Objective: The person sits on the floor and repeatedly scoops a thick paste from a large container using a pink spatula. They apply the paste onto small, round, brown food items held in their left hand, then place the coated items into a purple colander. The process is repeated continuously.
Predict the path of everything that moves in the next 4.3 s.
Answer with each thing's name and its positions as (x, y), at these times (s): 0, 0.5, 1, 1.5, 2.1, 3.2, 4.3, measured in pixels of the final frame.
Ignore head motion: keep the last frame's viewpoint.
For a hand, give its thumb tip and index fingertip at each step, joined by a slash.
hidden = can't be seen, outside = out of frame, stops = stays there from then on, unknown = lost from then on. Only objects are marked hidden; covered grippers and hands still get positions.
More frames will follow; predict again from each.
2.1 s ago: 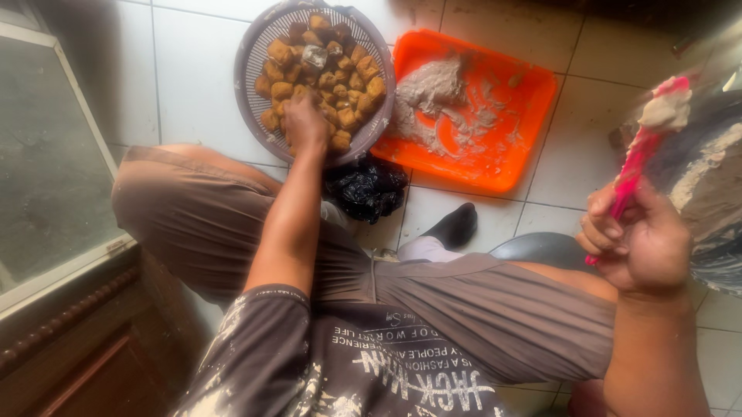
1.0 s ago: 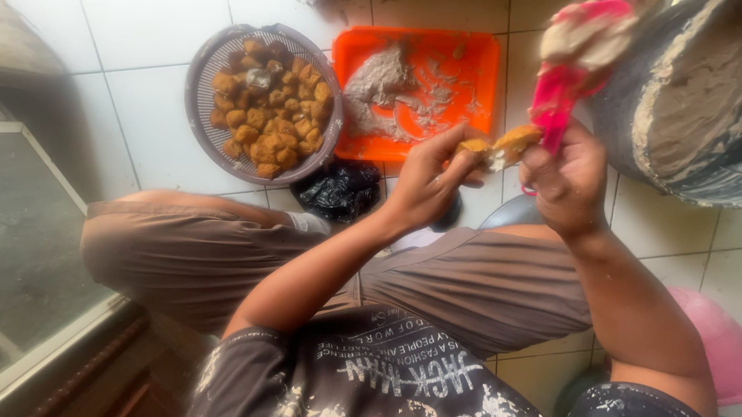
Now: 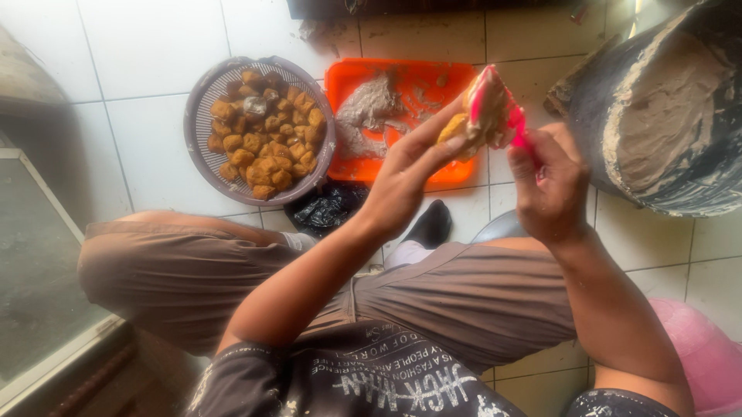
pink spatula: (510, 122) (511, 127) (531, 114) (498, 137) (473, 160) (532, 128) (379, 106)
brown fried tofu piece: (461, 130) (459, 120) (417, 84) (434, 113) (432, 102) hidden hidden
left hand: (457, 149)/(468, 99) (464, 148)/(462, 106) (429, 85)/(414, 56) (451, 113)/(440, 89) (441, 117)/(434, 83) outside (308, 146)/(296, 130)
right hand: (511, 144)/(510, 138) (514, 151)/(530, 146) (538, 141)/(544, 138) (511, 163)/(514, 151) (501, 169)/(471, 210) (555, 146)/(513, 166) (378, 106)/(373, 115)

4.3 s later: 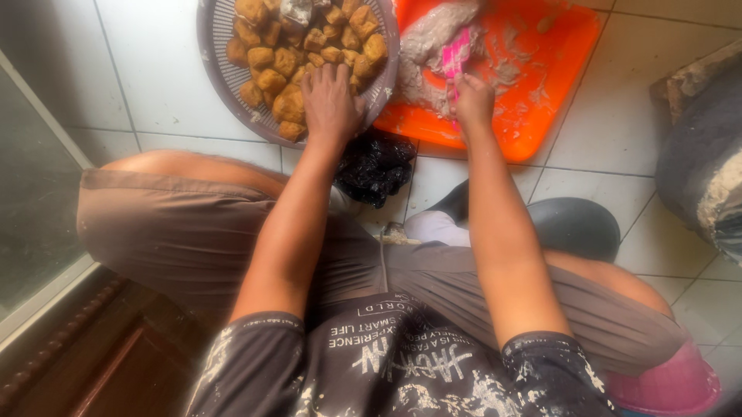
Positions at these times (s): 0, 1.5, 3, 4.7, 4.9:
pink spatula: (454, 64) (688, 196) (679, 201) (613, 187) (599, 165)
brown fried tofu piece: hidden (593, 230) (589, 147) hidden hidden
left hand: (356, 95)/(345, 71) (581, 222)/(589, 207) (578, 153)/(603, 133) unknown
right hand: (455, 64)/(444, 73) (634, 235)/(643, 222) (668, 238)/(681, 224) (635, 208)/(583, 230) (610, 194)/(576, 189)

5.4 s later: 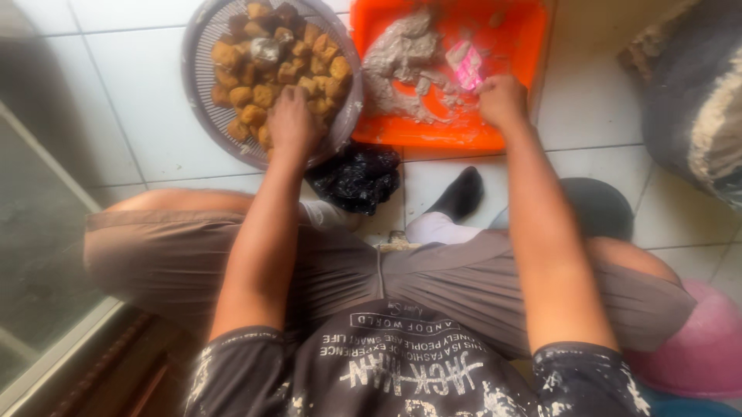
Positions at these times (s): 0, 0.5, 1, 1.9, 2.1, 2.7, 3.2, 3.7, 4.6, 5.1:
pink spatula: (470, 72) (431, 52) (523, 23) (580, 122) (581, 121) (614, 126) (553, 147) (507, 151) (603, 123) (578, 103)
brown fried tofu piece: hidden hidden (342, 66) (508, 68) (544, 65) (533, 96) (523, 74) (537, 92) hidden hidden
left hand: (310, 116)/(303, 92) (304, 113)/(294, 94) (351, 68)/(344, 65) (505, 72)/(505, 62) (524, 100)/(523, 60) (551, 134)/(562, 68) (507, 77)/(533, 55) (544, 125)/(543, 64) (395, 36)/(392, 32) outside
right hand: (479, 84)/(473, 88) (438, 52)/(426, 70) (501, 86)/(514, 90) (602, 148)/(565, 155) (598, 148)/(579, 130) (620, 154)/(652, 135) (581, 184)/(606, 158) (539, 183)/(500, 184) (629, 161)/(581, 184) (606, 134)/(569, 147)

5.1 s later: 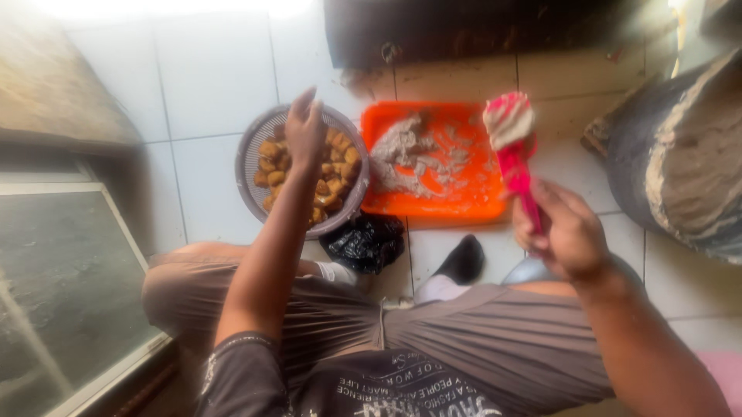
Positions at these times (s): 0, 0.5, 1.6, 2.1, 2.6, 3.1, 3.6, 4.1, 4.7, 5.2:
pink spatula: (515, 160) (466, 143) (469, 129) (539, 174) (548, 178) (514, 202) (535, 176) (536, 172) (495, 198) (474, 220)
brown fried tofu piece: hidden hidden (364, 172) (491, 245) (482, 228) (468, 180) (471, 183) (458, 161) (446, 164) (466, 173)
left hand: (318, 101)/(310, 89) (326, 189)/(316, 172) (362, 175)/(365, 170) (477, 254)/(492, 258) (484, 237)/(473, 209) (461, 175)/(468, 166) (460, 224)/(465, 159) (472, 186)/(463, 150) (447, 167)/(452, 154) (473, 199)/(471, 160)
right hand: (542, 181)/(517, 193) (472, 153)/(467, 153) (478, 155)/(478, 145) (504, 229)/(510, 208) (500, 227)/(518, 209) (534, 215)/(507, 223) (543, 196)/(551, 195) (552, 194)/(563, 191) (517, 218)/(530, 207) (499, 223)/(476, 249)

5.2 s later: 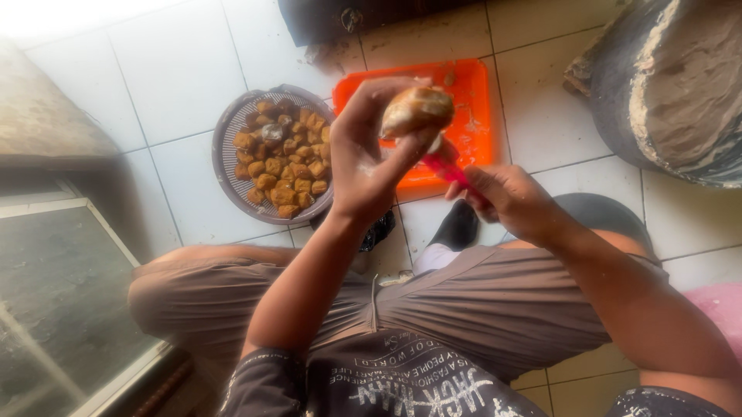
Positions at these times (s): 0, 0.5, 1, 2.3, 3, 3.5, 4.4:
pink spatula: (448, 169) (470, 152) (462, 158) (512, 117) (450, 126) (384, 140) (525, 93)
brown fried tofu piece: (417, 111) (388, 111) (398, 118) hidden hidden hidden hidden
left hand: (428, 137)/(420, 96) (401, 123)/(393, 94) (407, 130)/(399, 104) (308, 3)/outside (317, 177)/(304, 162) (318, 162)/(309, 159) (461, 153)/(465, 149)
right hand: (472, 168)/(455, 200) (503, 155)/(483, 198) (488, 162)/(471, 201) (538, 122)/(508, 158) (459, 131)/(462, 125) (386, 137)/(385, 146) (497, 154)/(510, 143)

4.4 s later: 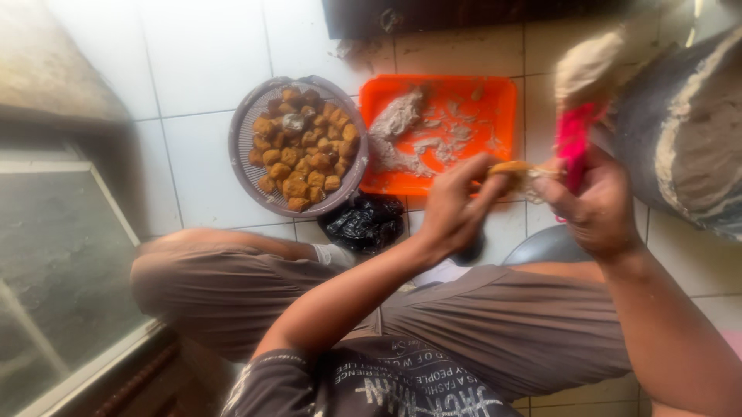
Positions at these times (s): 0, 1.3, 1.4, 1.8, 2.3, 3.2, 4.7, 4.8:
pink spatula: (574, 127) (555, 138) (563, 139) (552, 156) (529, 151) (483, 185) (535, 151) (531, 148)
brown fried tofu piece: (517, 176) (494, 125) (496, 125) (475, 137) (443, 107) (447, 122) hidden hidden
left hand: (497, 176)/(500, 173) (478, 179)/(478, 106) (480, 173)/(480, 103) (490, 158)/(482, 118) (449, 113)/(445, 90) (461, 136)/(453, 105) (330, 172)/(322, 147) (335, 170)/(328, 155)
right hand: (535, 183)/(549, 174) (563, 160)/(577, 153) (567, 162)/(584, 153) (561, 180)/(583, 159) (545, 179)/(551, 174) (515, 190)/(488, 224) (564, 159)/(530, 188) (560, 157)/(526, 186)

